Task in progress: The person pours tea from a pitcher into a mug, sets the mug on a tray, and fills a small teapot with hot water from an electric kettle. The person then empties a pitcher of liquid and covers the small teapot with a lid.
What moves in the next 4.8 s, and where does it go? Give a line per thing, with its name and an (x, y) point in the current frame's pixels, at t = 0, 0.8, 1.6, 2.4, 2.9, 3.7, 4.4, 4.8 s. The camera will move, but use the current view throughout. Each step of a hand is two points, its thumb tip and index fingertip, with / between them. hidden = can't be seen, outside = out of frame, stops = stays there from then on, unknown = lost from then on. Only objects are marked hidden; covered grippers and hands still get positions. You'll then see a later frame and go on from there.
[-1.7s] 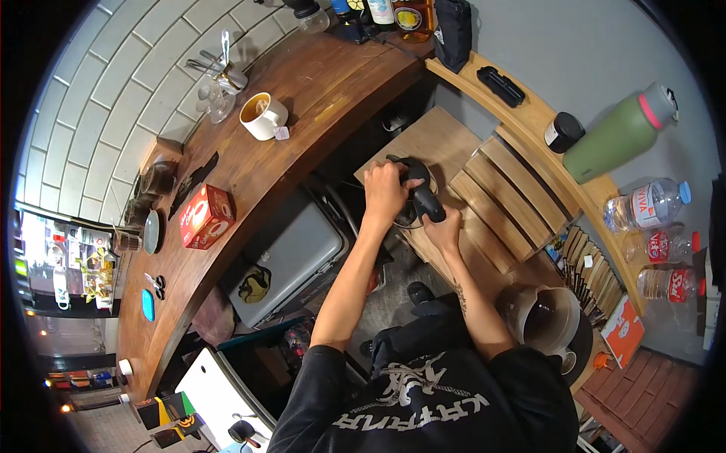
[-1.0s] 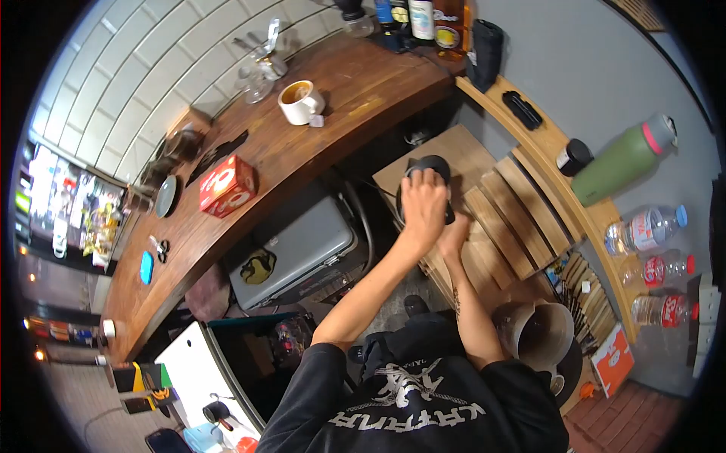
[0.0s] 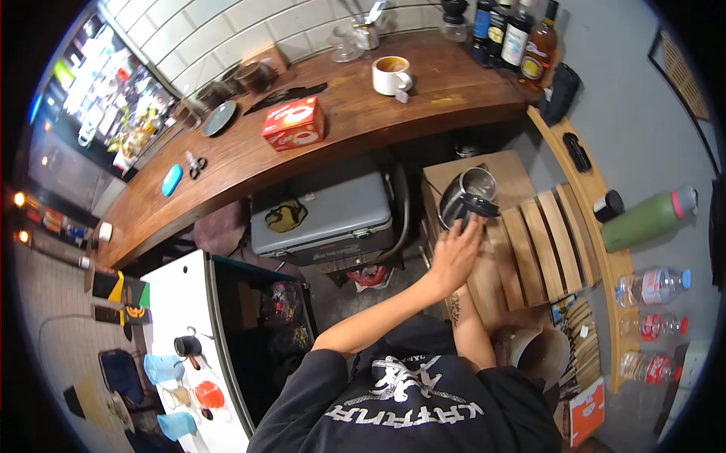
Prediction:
large translucent plastic pitcher: hidden hidden hidden (280, 374) (286, 366) (288, 375) (294, 351) (341, 343)
left hand: (476, 246)/(479, 217) (405, 257)/(393, 228) (319, 440)/(317, 434) (297, 406)/(312, 403) (288, 399)/(295, 392) (280, 388)/(284, 379) (275, 360)/(278, 352) (316, 331)/(320, 322)
right hand: (454, 236)/(459, 236) (432, 219)/(446, 221) (308, 391)/(311, 393) (318, 373)/(314, 371) (299, 366)/(291, 354) (289, 365)/(287, 362) (316, 346)/(315, 343) (378, 350)/(379, 347)

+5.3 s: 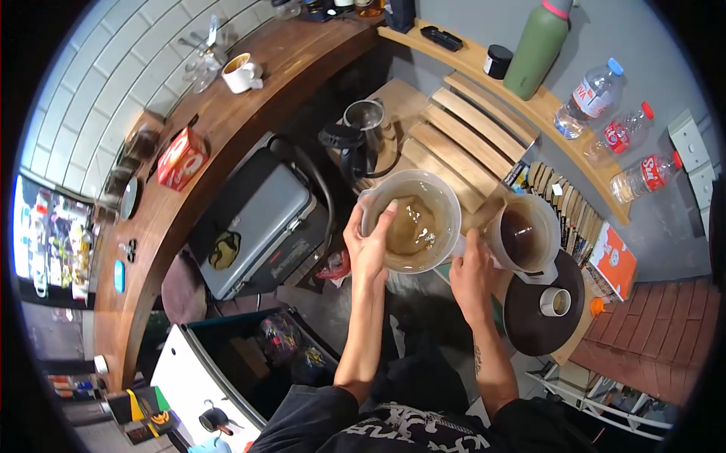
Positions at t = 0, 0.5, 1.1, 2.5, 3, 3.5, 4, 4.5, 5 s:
large translucent plastic pitcher: (411, 222) (432, 156) (429, 140) (403, 110) (385, 107) (385, 108) (391, 107) (386, 102) (382, 96)
left hand: (393, 207)/(383, 192) (423, 153)/(418, 148) (421, 145)/(417, 144) (350, 160)/(344, 147) (350, 158)/(345, 155) (349, 158)/(344, 154) (350, 159)/(344, 154) (352, 161)/(341, 145) (352, 161)/(342, 147)
right hand: (462, 253)/(467, 241) (461, 223)/(468, 215) (439, 217)/(448, 210) (454, 144)/(461, 159) (439, 122)/(444, 135) (439, 113)/(444, 126) (436, 106)/(444, 119) (432, 99)/(442, 116) (421, 94)/(438, 113)

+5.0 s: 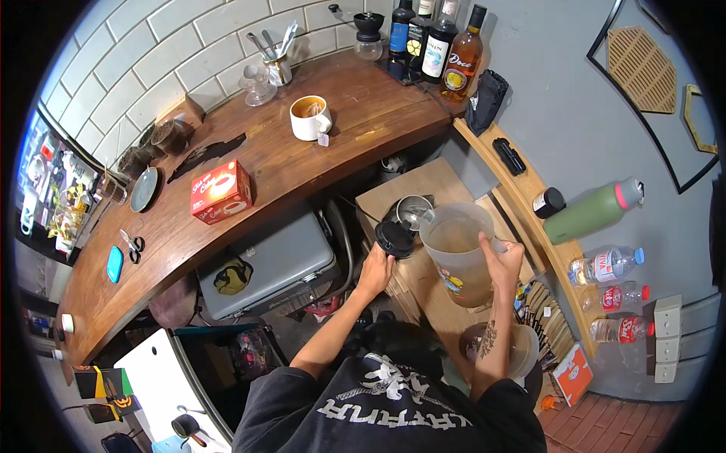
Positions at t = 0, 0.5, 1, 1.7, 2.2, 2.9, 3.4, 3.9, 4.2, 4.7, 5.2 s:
large translucent plastic pitcher: (461, 250) (462, 249) (462, 250) (467, 248) (468, 247) (469, 247) (472, 245) (473, 245) (471, 247) (467, 254) (468, 269)
left hand: (392, 255)/(388, 239) (392, 256)/(387, 239) (392, 255)/(386, 240) (393, 256)/(387, 242) (392, 256)/(387, 239) (392, 255)/(386, 241) (393, 255)/(387, 236) (391, 254)/(389, 239) (391, 254)/(389, 239) (392, 255)/(382, 246) (413, 232)/(408, 221)
right hand: (481, 234)/(487, 253) (479, 228)/(492, 252) (475, 223)/(491, 247) (476, 220)/(499, 243) (474, 219)/(500, 241) (474, 217)/(498, 234) (476, 214)/(494, 225) (476, 215)/(494, 226) (472, 220)/(493, 234) (482, 238)/(496, 262) (490, 281)/(486, 298)

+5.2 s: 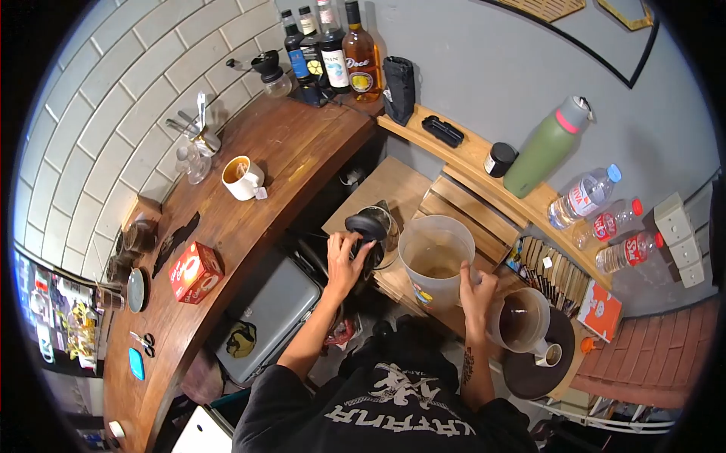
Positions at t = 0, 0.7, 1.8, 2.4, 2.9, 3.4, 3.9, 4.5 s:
large translucent plastic pitcher: (437, 259) (446, 275) (450, 278) (450, 276) (452, 275) (450, 281) (449, 286) (446, 297)
left hand: (370, 245)/(360, 238) (380, 224)/(374, 215) (365, 253)/(350, 240) (374, 272)/(371, 262) (402, 267)/(387, 263) (412, 255)/(392, 251) (399, 271)/(396, 260) (397, 318)/(401, 303)
right hand: (463, 263)/(467, 280) (471, 289)/(472, 303) (476, 293)/(476, 298) (478, 289)/(479, 299) (479, 289)/(479, 300) (470, 302)/(472, 316) (467, 309)/(466, 325) (473, 308)/(470, 320)

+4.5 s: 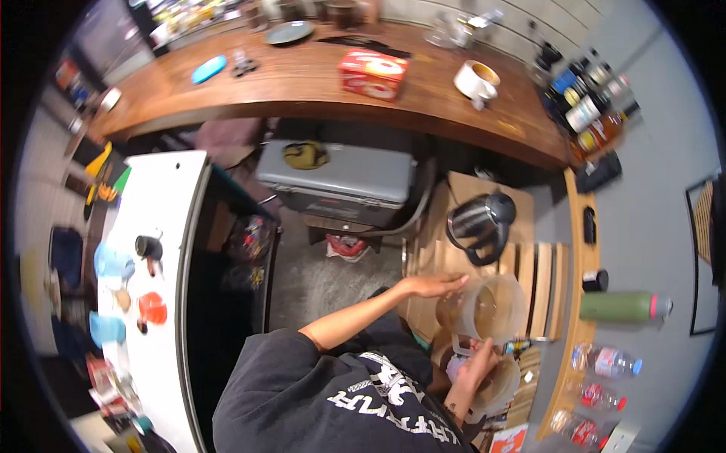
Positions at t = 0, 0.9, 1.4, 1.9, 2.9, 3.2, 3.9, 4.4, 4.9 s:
large translucent plastic pitcher: (485, 309) (269, 360) (236, 411) (259, 395) (226, 329) (227, 324) hidden hidden hidden
left hand: (471, 278)/(464, 276) (238, 389)/(252, 373) (236, 434)/(239, 427) (261, 418)/(264, 417) (275, 386)/(278, 377) (269, 382)/(270, 378) (219, 411)/(223, 413) (155, 362)/(160, 358) (143, 340)/(138, 335)
right hand: (492, 337)/(479, 342) (295, 365)/(304, 376) (234, 403)/(242, 400) (257, 378)/(258, 375) (230, 327)/(234, 328) (231, 314)/(235, 315) (226, 402)/(224, 400) (174, 334)/(175, 330) (149, 308)/(148, 301)

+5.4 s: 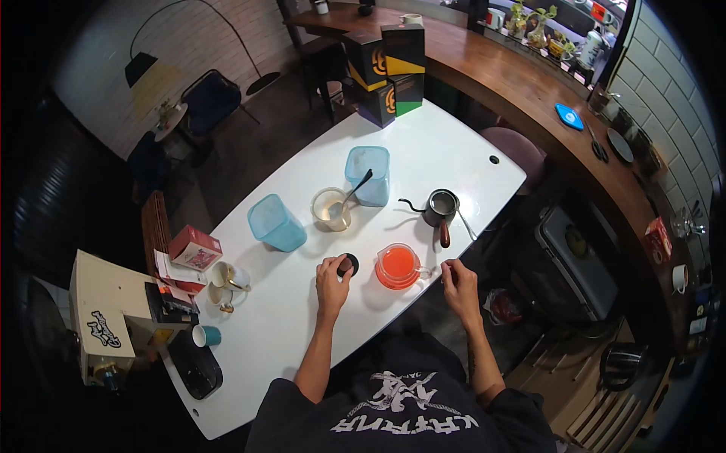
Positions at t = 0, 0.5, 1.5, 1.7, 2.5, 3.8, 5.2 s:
small black teapot lid with wooden knob: (347, 265) (405, 214) (451, 201) (451, 201) (463, 198) (439, 196) (418, 208)
small black gooseneck teapot: (440, 207) (440, 207) (440, 207) (440, 207) (440, 207) (439, 205) (414, 216)
glass server of orange drink: (397, 266) (397, 266) (397, 266) (397, 266) (397, 266) (397, 266) (374, 279)
left hand: (350, 271)/(345, 257) (401, 216)/(405, 196) (450, 207)/(453, 193) (449, 209)/(453, 194) (406, 210)/(406, 192) (401, 281)/(381, 253) (303, 323)/(290, 308)
right hand: (444, 267)/(444, 267) (473, 269)/(472, 271) (497, 285)/(497, 286) (497, 285)/(496, 287) (469, 258)/(472, 251) (450, 233)/(448, 194) (367, 257)/(360, 237)

